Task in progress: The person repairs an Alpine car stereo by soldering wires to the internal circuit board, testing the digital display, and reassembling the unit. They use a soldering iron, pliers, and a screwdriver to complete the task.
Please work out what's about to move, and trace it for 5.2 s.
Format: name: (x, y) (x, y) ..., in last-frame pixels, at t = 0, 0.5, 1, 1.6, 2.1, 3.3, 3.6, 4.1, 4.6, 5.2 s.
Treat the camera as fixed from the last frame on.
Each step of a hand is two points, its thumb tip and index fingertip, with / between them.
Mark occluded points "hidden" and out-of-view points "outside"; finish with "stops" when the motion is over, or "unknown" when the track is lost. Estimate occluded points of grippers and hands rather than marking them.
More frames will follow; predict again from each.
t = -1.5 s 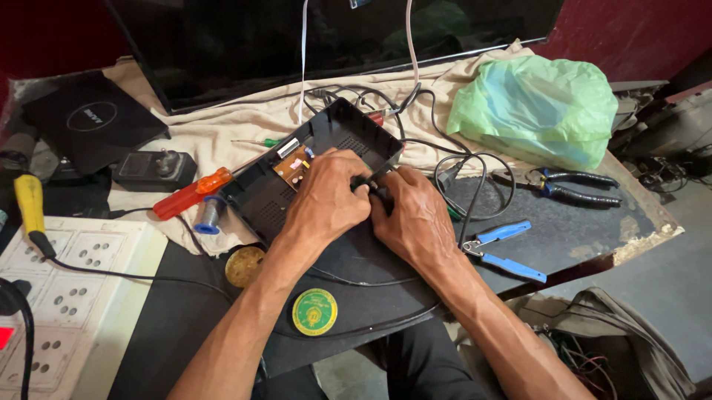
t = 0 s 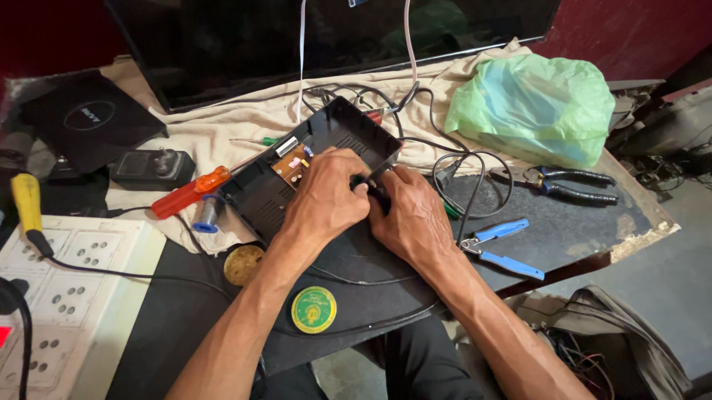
right hand: (369, 198)/(376, 181) (372, 188)/(380, 183) (372, 187)/(382, 189) (376, 190)/(385, 184) (373, 183)/(383, 185) (374, 188)/(384, 186) (372, 187)/(383, 190) (375, 192)/(386, 182) stops

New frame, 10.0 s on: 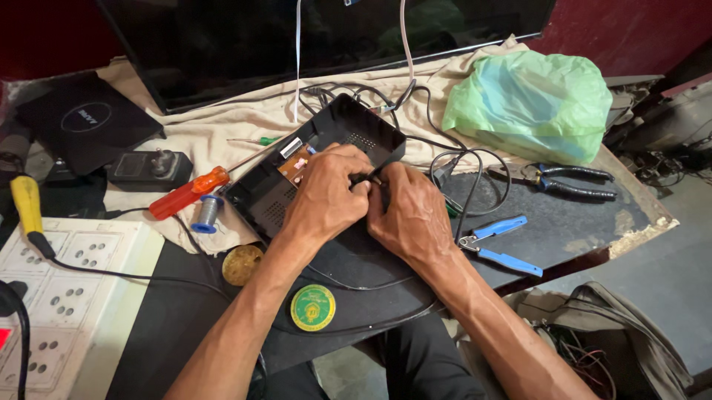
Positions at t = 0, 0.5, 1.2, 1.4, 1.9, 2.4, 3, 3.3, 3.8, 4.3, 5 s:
black-handled combination pliers: (554, 180) (554, 180) (554, 180) (557, 184) (561, 194) (590, 176) (452, 215) (441, 207) (434, 206) (432, 205) (426, 209)
right hand: (375, 186)/(386, 179) (374, 184)/(386, 180) (543, 191)/(537, 162) (567, 209)/(567, 164) (564, 219)/(568, 169) (573, 219)/(573, 207) (463, 254)/(461, 215) (457, 252)/(452, 210) (450, 252)/(441, 211) (444, 246)/(441, 215) (443, 244)/(437, 219)

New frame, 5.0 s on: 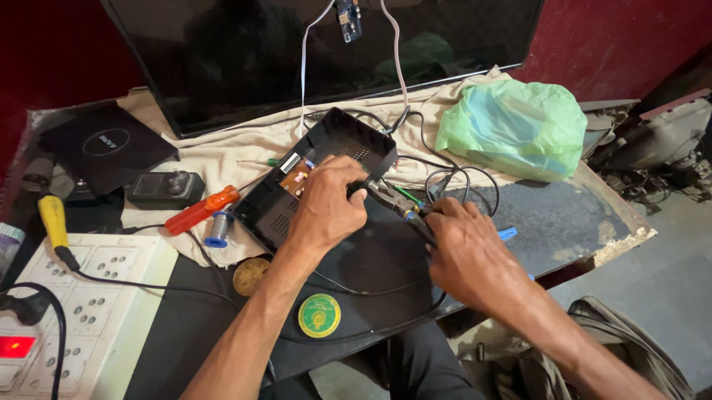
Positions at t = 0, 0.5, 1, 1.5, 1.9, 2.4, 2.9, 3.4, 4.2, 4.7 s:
right hand: (435, 251)/(430, 228) (435, 250)/(437, 224) (433, 245)/(439, 218) (440, 255)/(426, 223) (435, 247)/(435, 223) (434, 244)/(438, 213) (432, 249)/(430, 224) (434, 266)/(423, 219) (448, 253)/(432, 219) (435, 243)/(433, 214)

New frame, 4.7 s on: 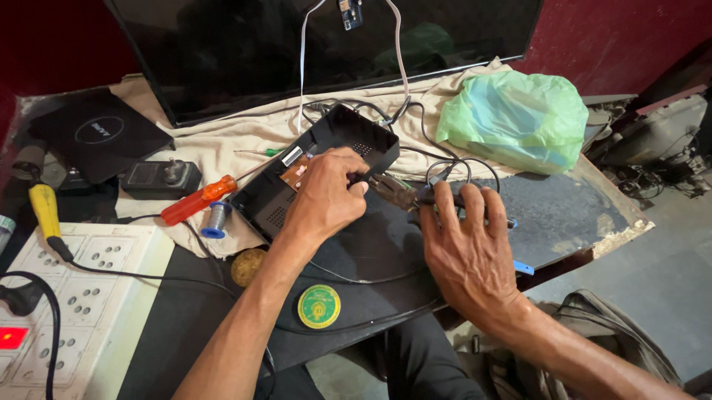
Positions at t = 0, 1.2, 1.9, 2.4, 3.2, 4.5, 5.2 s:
black stereo casing with circuit boards: (314, 174) (314, 175) (315, 172) (317, 175) (305, 197) (285, 171) (251, 148)
black-handled combination pliers: (427, 203) (426, 204) (426, 204) (425, 209) (522, 204) (532, 230) (532, 230)
round green and yellow tin lid: (318, 306) (318, 306) (318, 306) (318, 306) (318, 306) (313, 315) (237, 289)
left hand: (362, 186)/(367, 175) (362, 183)/(366, 169) (366, 183)/(370, 170) (366, 187)/(370, 172) (310, 152)/(311, 121) (272, 115)/(261, 121) (208, 88)/(201, 107)
right hand: (437, 235)/(435, 205) (437, 246)/(423, 208) (435, 255)/(427, 207) (444, 247)/(427, 211) (509, 225)/(527, 198) (336, 333)/(295, 306) (261, 316)/(214, 282)

